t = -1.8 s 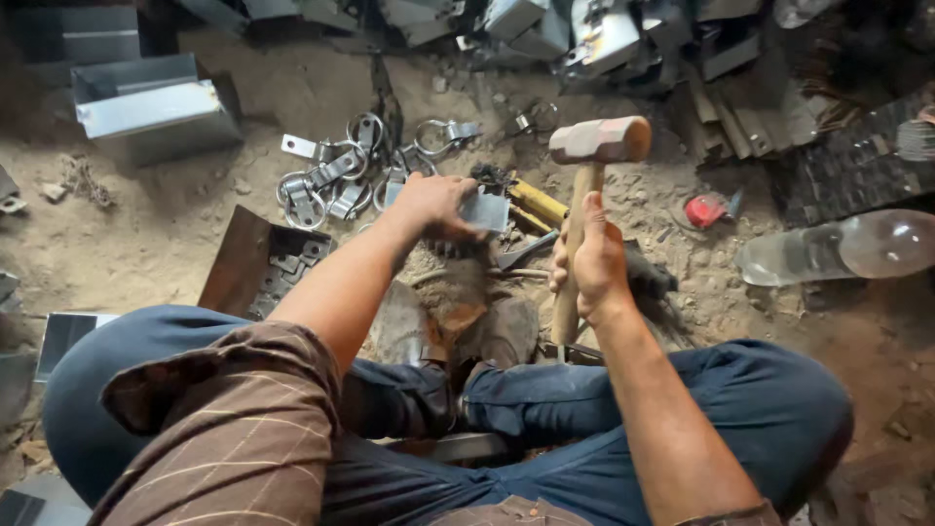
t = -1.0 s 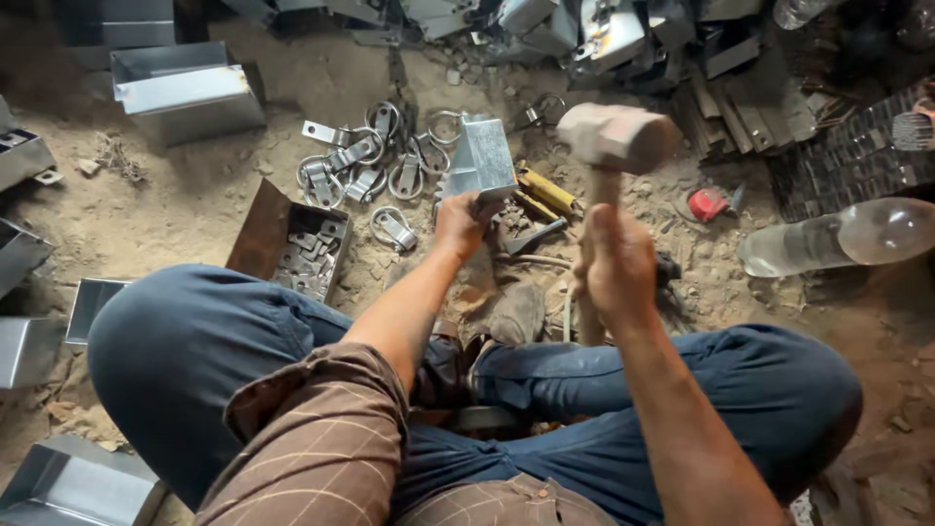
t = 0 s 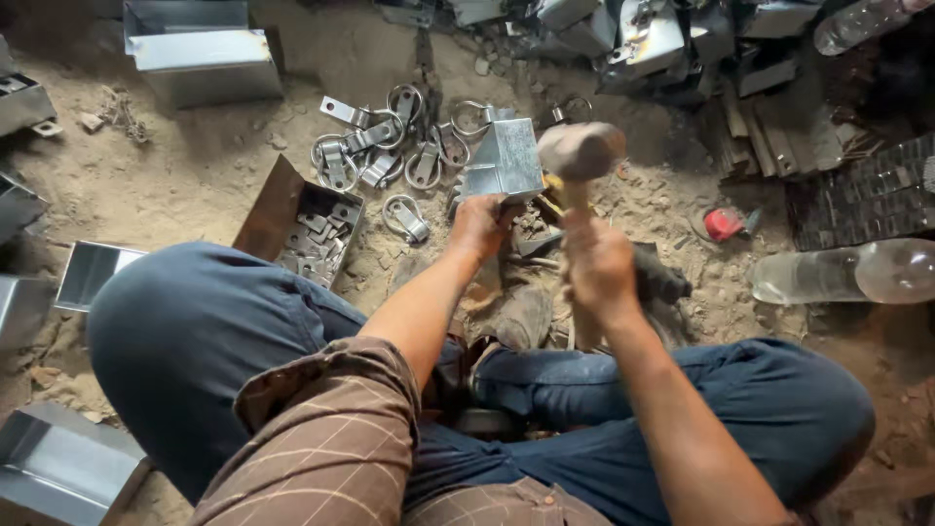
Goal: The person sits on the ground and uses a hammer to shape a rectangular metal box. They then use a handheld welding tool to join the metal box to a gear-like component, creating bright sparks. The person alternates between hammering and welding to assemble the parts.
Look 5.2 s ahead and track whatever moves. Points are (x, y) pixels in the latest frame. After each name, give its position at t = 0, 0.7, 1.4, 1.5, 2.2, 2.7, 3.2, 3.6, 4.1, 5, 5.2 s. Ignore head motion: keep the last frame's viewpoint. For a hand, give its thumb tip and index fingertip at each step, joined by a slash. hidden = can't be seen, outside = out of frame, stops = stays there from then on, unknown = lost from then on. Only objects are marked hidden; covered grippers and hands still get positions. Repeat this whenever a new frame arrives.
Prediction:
wooden-handled hammer: (577, 190) (554, 185) (543, 191) (539, 190) (582, 195) (562, 191) (543, 206) (537, 195) (587, 190) (578, 226) (586, 222)
left hand: (521, 206)/(515, 201) (520, 206)/(515, 204) (519, 202)/(510, 201) (520, 204)/(513, 200) (513, 206)/(514, 195) (513, 206)/(512, 196) (514, 209)/(514, 202) (515, 211)/(511, 202) (514, 221)/(501, 216) (488, 168)/(493, 152) (483, 172)/(492, 155)
right hand: (572, 211)/(566, 250) (553, 209)/(551, 244) (542, 213)/(547, 244) (541, 209)/(544, 243) (586, 216)/(578, 253) (559, 215)/(559, 247) (538, 221)/(544, 259) (536, 216)/(535, 246) (585, 210)/(575, 245) (572, 246)/(573, 266) (581, 241)/(574, 271)

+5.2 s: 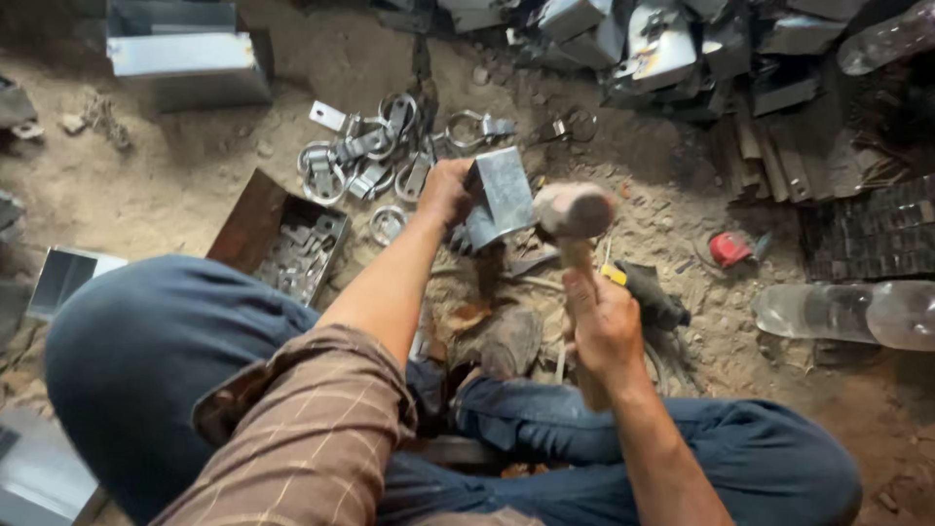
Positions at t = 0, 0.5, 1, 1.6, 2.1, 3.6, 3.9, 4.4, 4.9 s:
wooden-handled hammer: (576, 251) (583, 235) (531, 222) (506, 190) (520, 198) (619, 265) (539, 254) (558, 238) (558, 254)
rectangular sheet-metal box: (498, 197) (504, 216) (505, 218) (498, 215) (507, 214) (462, 201) (449, 210) (455, 204) (469, 189)
left hand: (478, 193)/(488, 176) (469, 209)/(473, 185) (474, 235)/(472, 204) (472, 227)/(471, 205) (477, 232)/(475, 209) (485, 197)/(488, 186) (477, 194)/(478, 190) (483, 204)/(486, 199) (499, 189)/(498, 186)
right hand: (568, 272)/(562, 301) (580, 256)/(569, 288) (527, 241)/(528, 270) (510, 214)/(516, 248) (523, 216)/(526, 247) (613, 288)/(592, 309) (533, 264)/(527, 295) (548, 249)/(543, 282) (548, 267)/(537, 292)

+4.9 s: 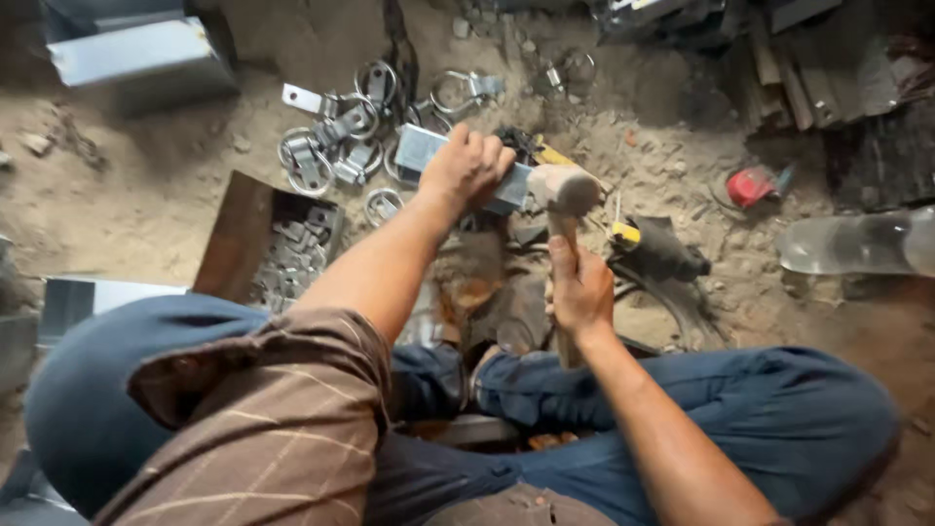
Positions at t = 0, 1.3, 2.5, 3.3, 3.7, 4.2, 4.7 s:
wooden-handled hammer: (564, 226) (550, 226) (546, 231) (570, 229) (498, 289) (485, 292) (485, 292)
left hand: (494, 166)/(493, 163) (492, 170)/(492, 166) (492, 173)/(491, 165) (490, 175)/(490, 168) (481, 179)/(493, 157) (488, 226)/(487, 163) (482, 198)/(481, 150)
right hand: (555, 242)/(548, 268) (545, 235)/(548, 268) (552, 238)/(534, 279) (559, 241)/(557, 266) (496, 314)/(515, 315) (603, 221)/(619, 200) (635, 265)/(635, 246)

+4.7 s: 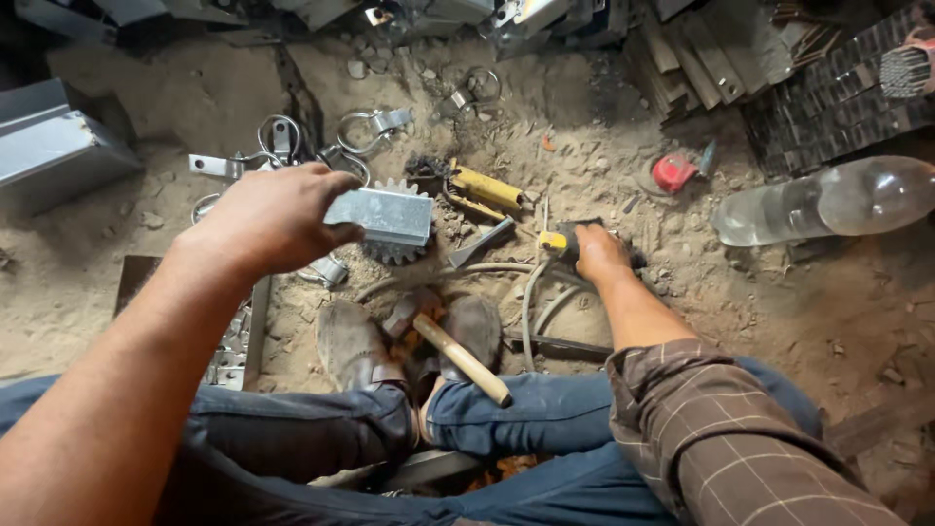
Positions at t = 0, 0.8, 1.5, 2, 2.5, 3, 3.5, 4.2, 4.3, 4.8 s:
yellow welding electrode holder with dark wrap: (581, 245) (476, 362) (476, 315) (467, 295) (466, 287) (465, 287) (470, 284) (465, 290) stops
left hand: (360, 235)/(355, 179) (493, 319)/(466, 292) (409, 302)/(386, 278) (368, 227)/(369, 189) (366, 229)/(366, 186) (366, 230)/(355, 174) (368, 228)/(357, 179) stops
right hand: (583, 257)/(580, 236) (523, 272)/(518, 251) (456, 308)/(493, 286) (444, 309)/(482, 281) stops

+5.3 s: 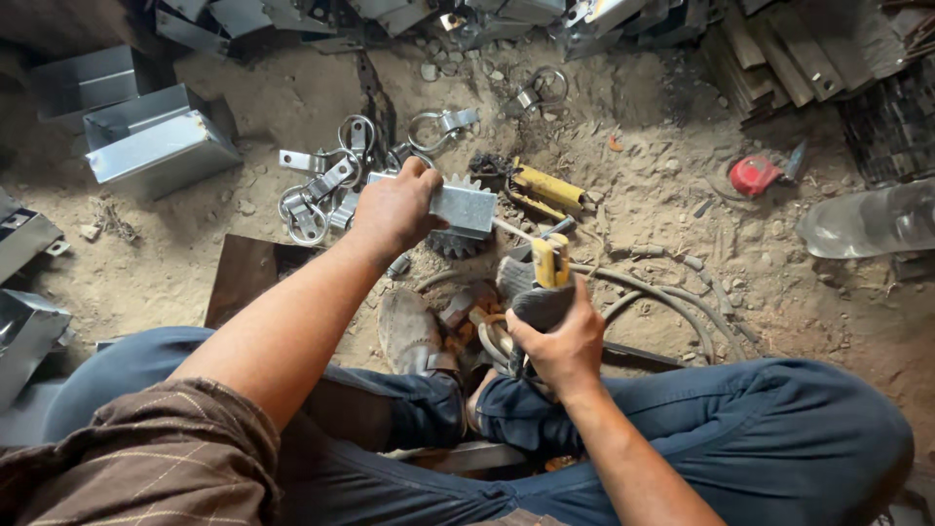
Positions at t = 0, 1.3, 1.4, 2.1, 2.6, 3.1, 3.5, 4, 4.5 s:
yellow welding electrode holder with dark wrap: (542, 295) (542, 292) (543, 295) (554, 280) (548, 274) (551, 274) (567, 244) (551, 257) (551, 259)
left hand: (441, 230)/(432, 187) (440, 227)/(431, 186) (430, 216)/(421, 183) (441, 226)/(426, 182) (441, 230)/(430, 193) (434, 200)/(429, 185) (444, 228)/(433, 187) (443, 231)/(433, 194) (437, 229)/(421, 185)
right hand: (509, 312)/(547, 284) (512, 311)/(545, 282) (512, 314)/(545, 282) (521, 297)/(554, 270) (516, 293)/(549, 267) (523, 296)/(541, 271) (536, 265)/(569, 239) (520, 278)/(554, 256) (520, 277)/(552, 251)

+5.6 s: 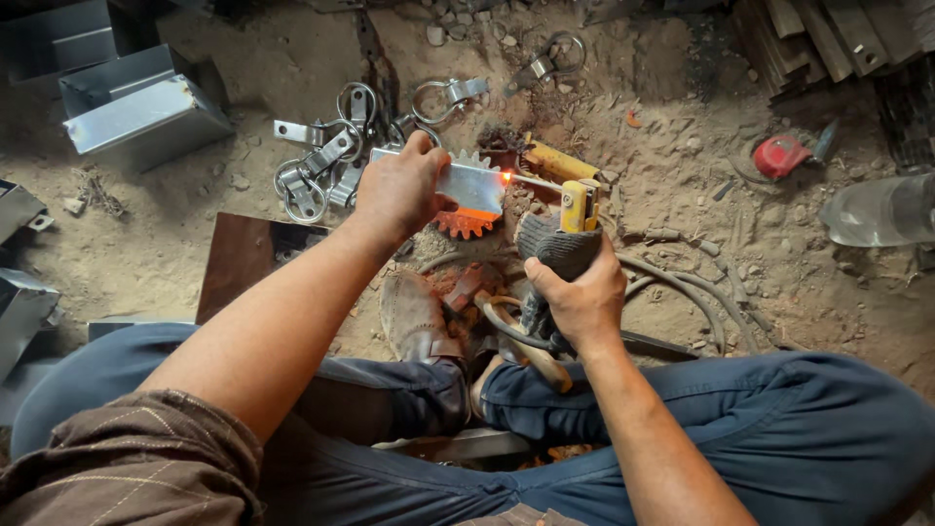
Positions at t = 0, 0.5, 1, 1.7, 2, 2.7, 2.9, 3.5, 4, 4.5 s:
rectangular sheet-metal box: (446, 183) (447, 182) (446, 185) (446, 201) (444, 200) (443, 195) (446, 188) (463, 184) stops
yellow welding electrode holder with dark wrap: (562, 243) (591, 237) (586, 240) (595, 242) (592, 241) (579, 241) (574, 239) (569, 245) (571, 254) (577, 255)
left hand: (450, 212)/(441, 168) (452, 210)/(441, 167) (452, 210)/(440, 171) (434, 167)/(432, 177) (461, 221)/(458, 208) (438, 197)/(457, 166) (448, 206)/(454, 160) (450, 198)/(468, 164) (448, 183)/(463, 175) (458, 181)/(448, 183)
right hand: (531, 264)/(563, 243) (547, 253)/(586, 233) (551, 252)/(584, 233) (559, 252)/(589, 234) (555, 252)/(585, 240) (543, 258)/(572, 239) (535, 256)/(572, 235) (531, 262)/(572, 239) (532, 271)/(574, 242) (537, 272)/(577, 241)

